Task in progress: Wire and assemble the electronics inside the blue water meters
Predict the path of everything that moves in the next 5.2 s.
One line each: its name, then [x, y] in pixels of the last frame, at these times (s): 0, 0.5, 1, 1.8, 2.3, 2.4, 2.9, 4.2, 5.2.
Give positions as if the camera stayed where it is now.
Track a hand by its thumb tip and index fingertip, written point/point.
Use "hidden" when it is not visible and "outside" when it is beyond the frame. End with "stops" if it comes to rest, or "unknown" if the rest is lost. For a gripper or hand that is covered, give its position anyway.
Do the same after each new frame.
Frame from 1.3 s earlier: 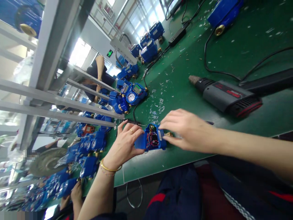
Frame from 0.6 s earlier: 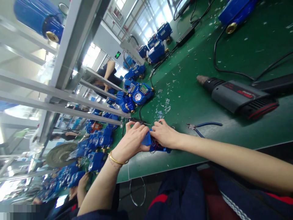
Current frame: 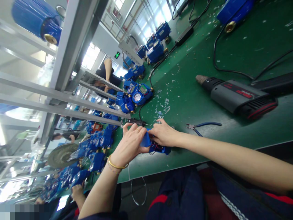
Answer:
open blue water meter with lid and wires: [155, 143] [158, 146] [159, 148] [160, 153] [161, 146] [161, 146] [159, 148] hidden [156, 151]
gray and black heat gun: [237, 98] [237, 98] [237, 98] [237, 98] [237, 98] [237, 98] [237, 98] [227, 90] hidden
left hand: [148, 144]/[146, 138] [150, 146]/[146, 140] [153, 148]/[147, 141] [151, 146]/[151, 136] stops
right hand: [153, 137]/[151, 138] [155, 140]/[155, 141] [157, 141]/[159, 142] [165, 150]/[160, 148] [167, 142]/[171, 143] [165, 141]/[168, 142] [162, 140]/[165, 145] [252, 87]/[237, 80] unknown

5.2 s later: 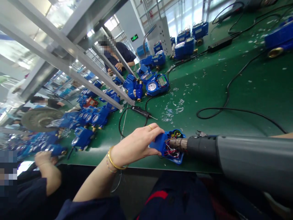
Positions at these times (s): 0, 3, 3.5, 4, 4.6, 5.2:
open blue water meter with lid and wires: [169, 145] hidden [170, 144] [172, 145] [163, 142] [164, 145]
gray and black heat gun: hidden hidden [255, 120] [250, 116] stops

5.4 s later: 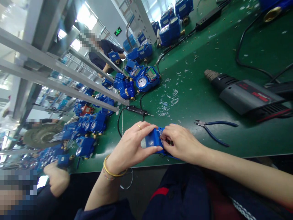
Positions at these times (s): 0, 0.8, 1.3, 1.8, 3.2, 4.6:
left hand: [164, 150]/[159, 131] [156, 145]/[152, 128] [150, 147]/[147, 129] [146, 149]/[145, 130] [142, 141]/[143, 125] [144, 135]/[144, 124]
right hand: [163, 140]/[165, 143] [171, 133]/[170, 138] [163, 137]/[168, 140] [168, 136]/[174, 143] [169, 133]/[174, 137] [174, 133]/[173, 135]

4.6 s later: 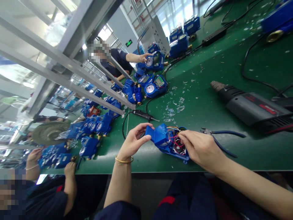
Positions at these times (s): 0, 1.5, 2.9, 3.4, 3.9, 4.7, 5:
left hand: [152, 137]/[152, 127] [149, 141]/[150, 130] [153, 149]/[151, 131] [153, 150]/[152, 131] [158, 152]/[159, 131] [149, 148]/[148, 130] [149, 148]/[147, 131]
right hand: [182, 137]/[180, 139] [176, 131]/[181, 135] [172, 147]/[177, 151] [171, 138]/[173, 145] [173, 136]/[182, 144] [182, 132]/[192, 139] [184, 127]/[185, 131]

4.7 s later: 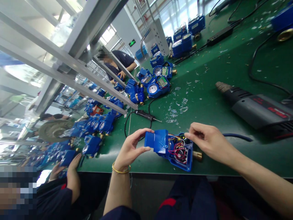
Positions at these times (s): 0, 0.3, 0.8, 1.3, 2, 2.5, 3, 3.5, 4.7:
left hand: [152, 149]/[151, 131] [151, 149]/[150, 132] [153, 150]/[152, 133] [157, 149]/[156, 131] [152, 151]/[153, 133] [172, 139]/[171, 134] [176, 137]/[177, 137] [177, 133]/[176, 135] [176, 133]/[177, 134]
right hand: [186, 133]/[196, 141] [187, 129]/[188, 133] [175, 134]/[176, 139] [178, 124]/[182, 130] [174, 134]/[176, 137] [169, 134]/[173, 138] [174, 125]/[180, 132] stops

